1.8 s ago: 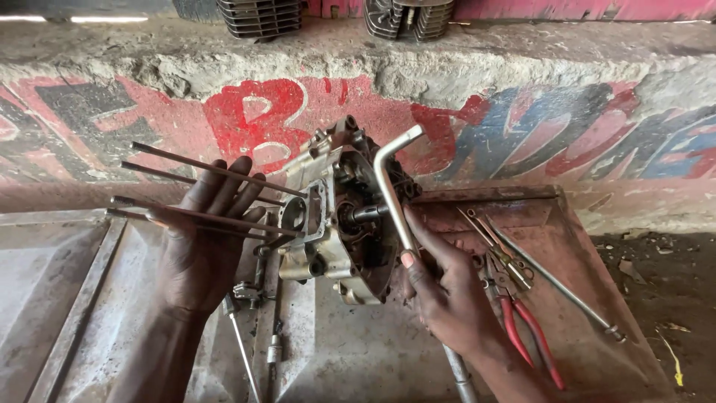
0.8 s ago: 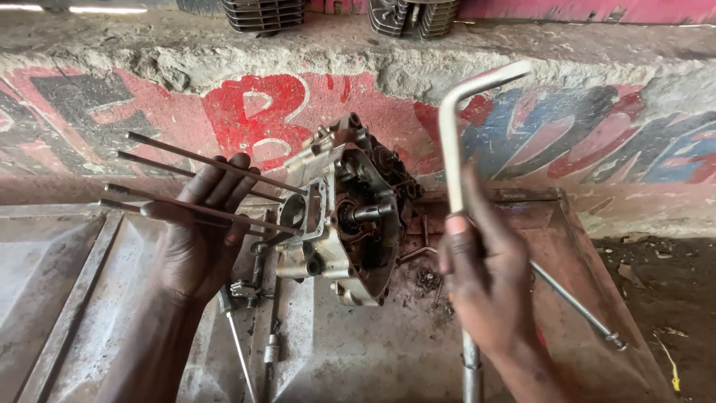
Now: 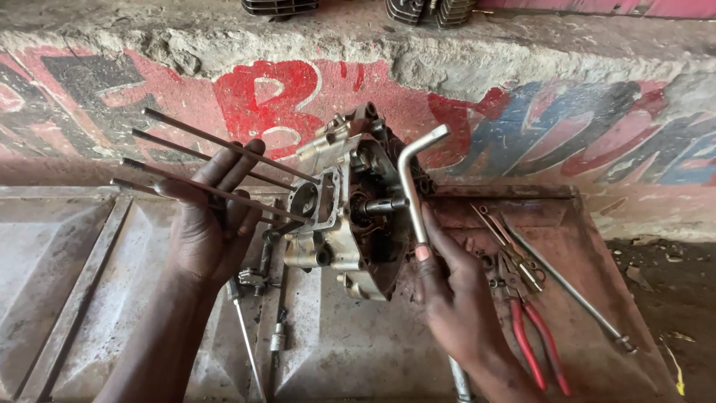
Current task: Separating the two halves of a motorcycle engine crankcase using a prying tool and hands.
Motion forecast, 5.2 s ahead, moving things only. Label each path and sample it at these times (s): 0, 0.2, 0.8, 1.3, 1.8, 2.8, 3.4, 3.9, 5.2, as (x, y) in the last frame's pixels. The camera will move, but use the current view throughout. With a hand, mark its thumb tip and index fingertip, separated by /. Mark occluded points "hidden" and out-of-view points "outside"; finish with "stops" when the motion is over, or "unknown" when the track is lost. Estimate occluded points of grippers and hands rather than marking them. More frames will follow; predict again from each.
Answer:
metal engine crankcase with long studs: (352, 206) (348, 204) (346, 207) (348, 206) (344, 202) (350, 203) (350, 199) (347, 200) (342, 187)
L-shaped steel socket handle: (425, 252) (505, 221) (416, 258) (453, 231) (439, 243) (453, 225) (448, 260) (416, 276) (414, 285)
left hand: (167, 181)/(245, 150) (168, 180)/(242, 149) (167, 180)/(249, 151) (167, 180)/(248, 151) (164, 178)/(245, 150) (160, 179)/(247, 155) (156, 178)/(245, 153) (150, 179)/(238, 153) (191, 160)/(224, 144)
right hand: (416, 267)/(425, 205) (507, 209)/(535, 154) (411, 260)/(422, 204) (448, 237)/(462, 184) (433, 249)/(446, 192) (441, 231)/(434, 200) (439, 228)/(437, 238) (415, 243)/(427, 243) unknown

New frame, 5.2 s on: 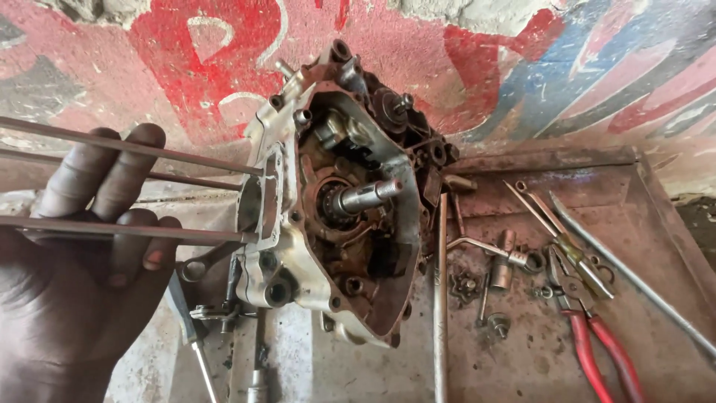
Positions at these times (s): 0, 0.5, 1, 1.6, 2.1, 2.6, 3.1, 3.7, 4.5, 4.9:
metal engine crankcase with long studs: (336, 196) (328, 198) (327, 197) (351, 226) (364, 258) (437, 258) (390, 237) (387, 214) (375, 284) (371, 279)
left hand: outside/(114, 141) outside/(117, 144) outside/(110, 125) outside/(144, 154) outside/(201, 145) unknown

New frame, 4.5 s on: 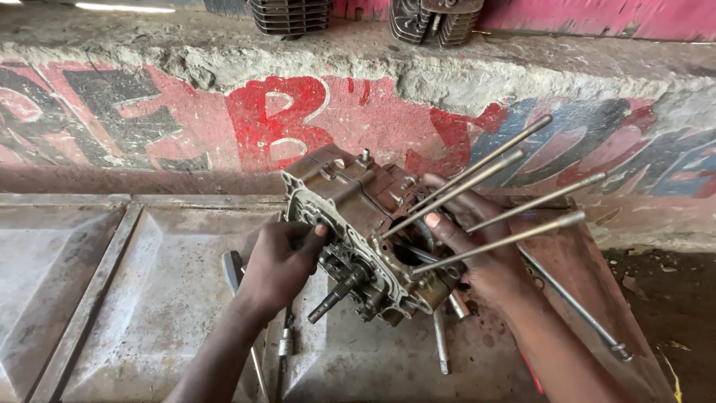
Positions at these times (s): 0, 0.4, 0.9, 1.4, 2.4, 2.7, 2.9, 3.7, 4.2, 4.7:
metal engine crankcase with long studs: (369, 235) (367, 235) (373, 233) (380, 221) (366, 220) (362, 220) (361, 217) (390, 209) (387, 208) (381, 207)
L-shaped steel socket handle: (439, 322) (439, 322) (439, 322) (439, 322) (439, 322) (439, 322) (451, 274) (517, 251) (494, 249) (488, 240)
left hand: (327, 226)/(302, 262) (287, 206)/(295, 242) (327, 234)/(304, 218) (312, 212)/(286, 199) (317, 204)/(319, 207) (306, 201)/(308, 203) (305, 198)/(303, 198) (407, 227)/(399, 184) (402, 233)/(411, 181) (387, 244)/(403, 171)
right hand: (429, 224)/(428, 179) (431, 221)/(431, 176) (436, 212)/(430, 177) (426, 223)/(433, 178) (438, 269)/(442, 266) (430, 261)/(436, 263) (426, 251)/(435, 259) (456, 235)/(458, 193) (446, 243)/(438, 206) (451, 239)/(449, 191)

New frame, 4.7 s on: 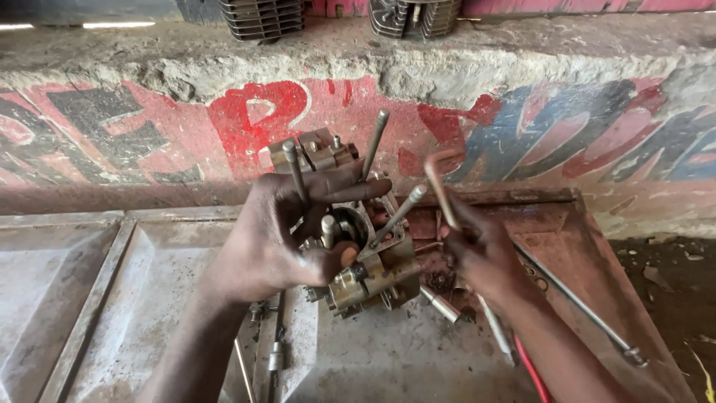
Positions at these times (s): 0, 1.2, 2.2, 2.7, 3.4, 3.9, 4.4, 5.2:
L-shaped steel socket handle: (465, 255) (537, 246) (581, 257) stops
left hand: (351, 266)/(368, 185) (342, 277)/(364, 174) (292, 185)/(251, 154) (294, 181)/(275, 192) (259, 174)/(288, 200) (248, 196)/(293, 217) (251, 205)/(280, 227) (270, 225)/(260, 210)
right hand: (442, 247)/(438, 196) (514, 242)/(515, 232) (449, 224)/(443, 177) (372, 212)/(389, 206) (384, 230)/(392, 206) (375, 225)/(378, 199) (377, 231)/(396, 192) (352, 273)/(383, 209)

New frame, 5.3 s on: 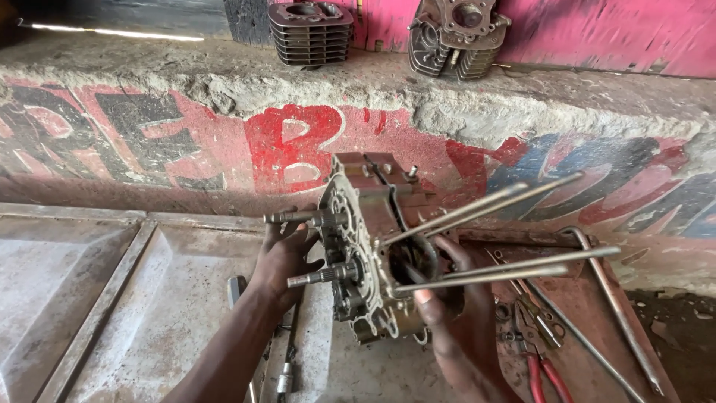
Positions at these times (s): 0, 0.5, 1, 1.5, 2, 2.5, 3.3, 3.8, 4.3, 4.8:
metal engine crankcase with long studs: (380, 249) (397, 244) (397, 243) (402, 244) (387, 258) (386, 243) (382, 234) (378, 248) (380, 238) (381, 244)
left hand: (309, 232)/(300, 209) (324, 216)/(325, 191) (328, 213)/(342, 210) (317, 189)/(355, 200) (289, 223)/(325, 229) (306, 232)/(306, 227) (315, 219)/(307, 223) (296, 238)/(293, 251) (308, 230)/(318, 231) (305, 221)/(309, 248)
right hand: (422, 292)/(433, 239) (488, 284)/(479, 251) (485, 295)/(485, 252) (470, 279)/(477, 245) (470, 250)/(454, 245) (462, 215)/(451, 225) (471, 209)/(480, 221) (461, 218)/(465, 207) (462, 216)/(463, 188) (457, 206)/(460, 184)

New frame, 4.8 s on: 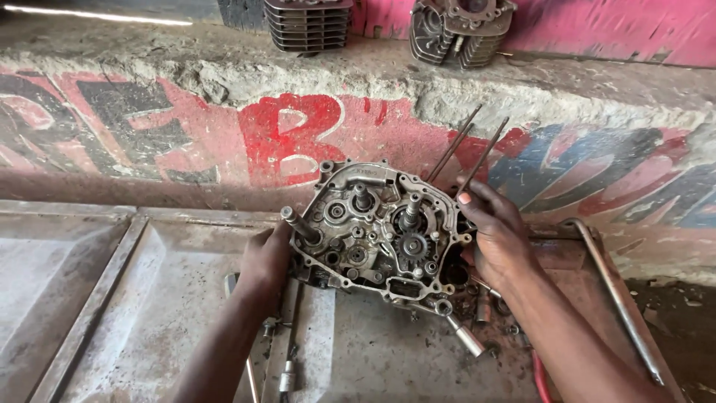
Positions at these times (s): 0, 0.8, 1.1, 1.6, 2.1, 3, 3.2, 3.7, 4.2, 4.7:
left hand: (298, 214)/(303, 242) (318, 280)/(314, 224) (320, 280)/(305, 228) (327, 276)/(310, 232) (325, 275)/(309, 229) (325, 275)/(304, 214) (320, 281)/(301, 213) (337, 268)/(312, 213) (341, 270)/(316, 208) (343, 270)/(318, 207)
right hand: (456, 197)/(459, 174) (464, 183)/(457, 185) (462, 185)/(457, 178) (460, 196)/(462, 178) (463, 194)/(469, 174) (478, 198)/(475, 181) (475, 196)/(475, 181) (476, 198)/(478, 176) (477, 205)/(481, 180) (479, 204)/(483, 177)

